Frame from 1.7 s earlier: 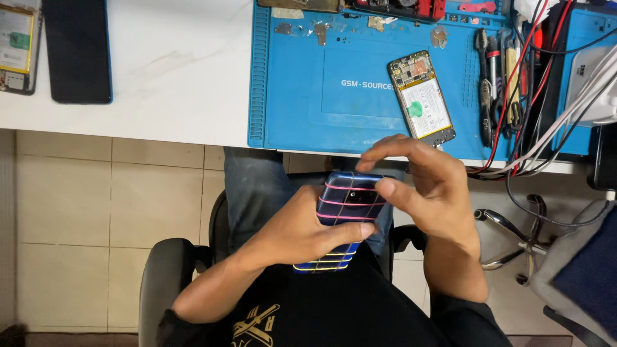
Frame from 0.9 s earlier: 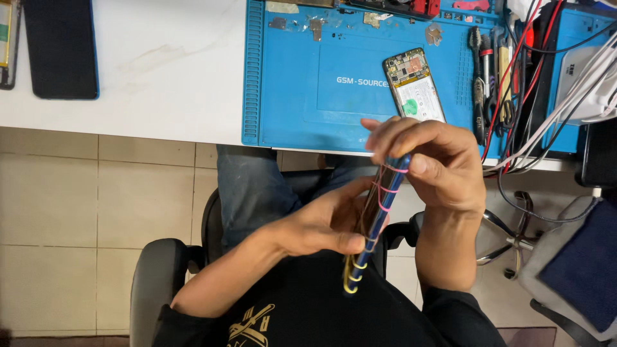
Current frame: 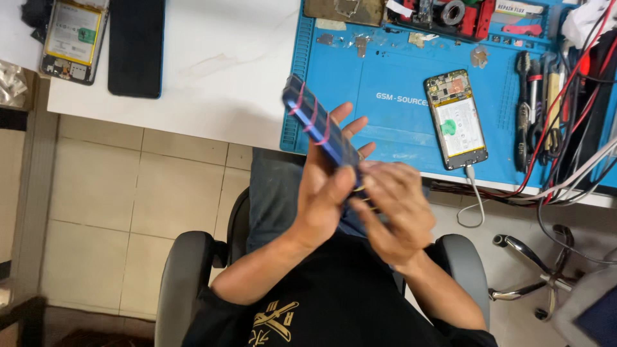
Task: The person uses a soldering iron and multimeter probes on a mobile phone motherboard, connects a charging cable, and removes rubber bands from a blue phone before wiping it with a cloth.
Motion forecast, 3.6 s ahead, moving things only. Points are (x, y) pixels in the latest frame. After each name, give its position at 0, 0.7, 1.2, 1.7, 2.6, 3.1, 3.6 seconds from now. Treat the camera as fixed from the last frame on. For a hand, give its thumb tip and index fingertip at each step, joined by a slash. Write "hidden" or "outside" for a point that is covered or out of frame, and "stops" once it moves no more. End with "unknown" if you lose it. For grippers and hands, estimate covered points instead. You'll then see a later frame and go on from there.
blue smartphone: (325, 137) (339, 174) (330, 181) (330, 165) (309, 176) (273, 179) (227, 147)
pink rubber bands: (308, 114) (344, 175) (334, 150) (328, 133) (318, 155) (261, 75) (214, 10)
yellow rubber bands: (360, 193) (335, 210) (319, 222) (335, 202) (306, 208) (280, 215) (266, 180)
brown rubber bands: (343, 160) (336, 181) (332, 194) (338, 174) (315, 191) (275, 187) (231, 151)
left hand: (345, 168)/(341, 110) (363, 180)/(344, 126) (328, 173)/(355, 147) (331, 149)/(345, 134) (315, 181)/(328, 156) (238, 157)/(297, 143) (182, 134)/(235, 103)
right hand: (351, 207)/(366, 184) (349, 170)/(353, 164) (482, 155)/(469, 167) (405, 118)/(403, 103) (353, 124)/(344, 126) (260, 4)/(259, 8) unknown

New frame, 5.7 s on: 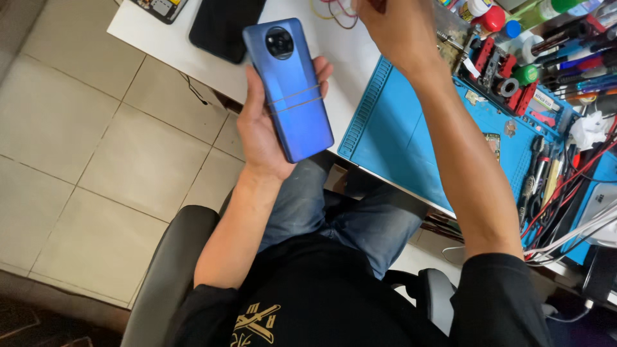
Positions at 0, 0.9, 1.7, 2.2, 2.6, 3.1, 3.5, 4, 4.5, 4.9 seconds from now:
blue smartphone: (289, 91) (306, 94) (328, 108) (331, 122) (371, 128) (409, 150) (402, 153) (407, 138) stops
brown rubber bands: (294, 99) (315, 129) hidden hidden (350, 1) stops
crumpled white tissue: (588, 130) (588, 130) (588, 130) (588, 130) (588, 130) (588, 130) outside (514, 180) (472, 189) (471, 184)
left hand: (249, 71)/(306, 52) (293, 72)/(320, 62) (325, 102)/(335, 81) (330, 116)/(333, 93) (374, 120)/(369, 101) (403, 139)/(385, 122) (397, 142)/(366, 125) (476, 166)/(480, 151) (473, 196)/(470, 176) (468, 180)/(468, 169)
right hand: outside/(380, 10) (354, 168)/(350, 171) unknown

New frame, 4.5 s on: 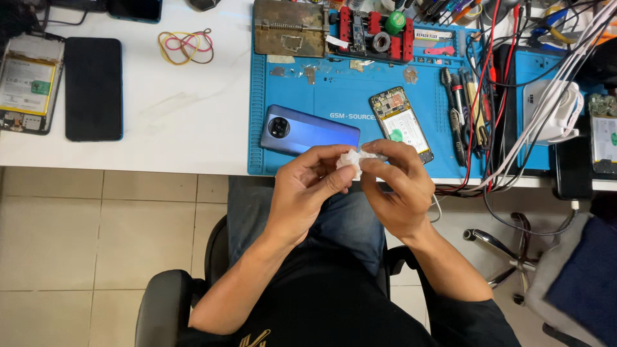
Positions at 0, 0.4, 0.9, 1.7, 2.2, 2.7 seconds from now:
crumpled white tissue: (353, 163) (350, 158) (354, 163) (295, 166) (210, 198) (186, 204)
left hand: (353, 170)/(350, 150) (346, 156)/(343, 146) (337, 154)/(340, 140) (229, 164)/(283, 144) (215, 192)/(205, 186) (176, 241)/(169, 212)
right hand: (369, 159)/(363, 163) (358, 178)/(362, 168) (359, 166)/(362, 162) (307, 148)/(307, 137) (211, 208)/(200, 202) (203, 213)/(193, 213)

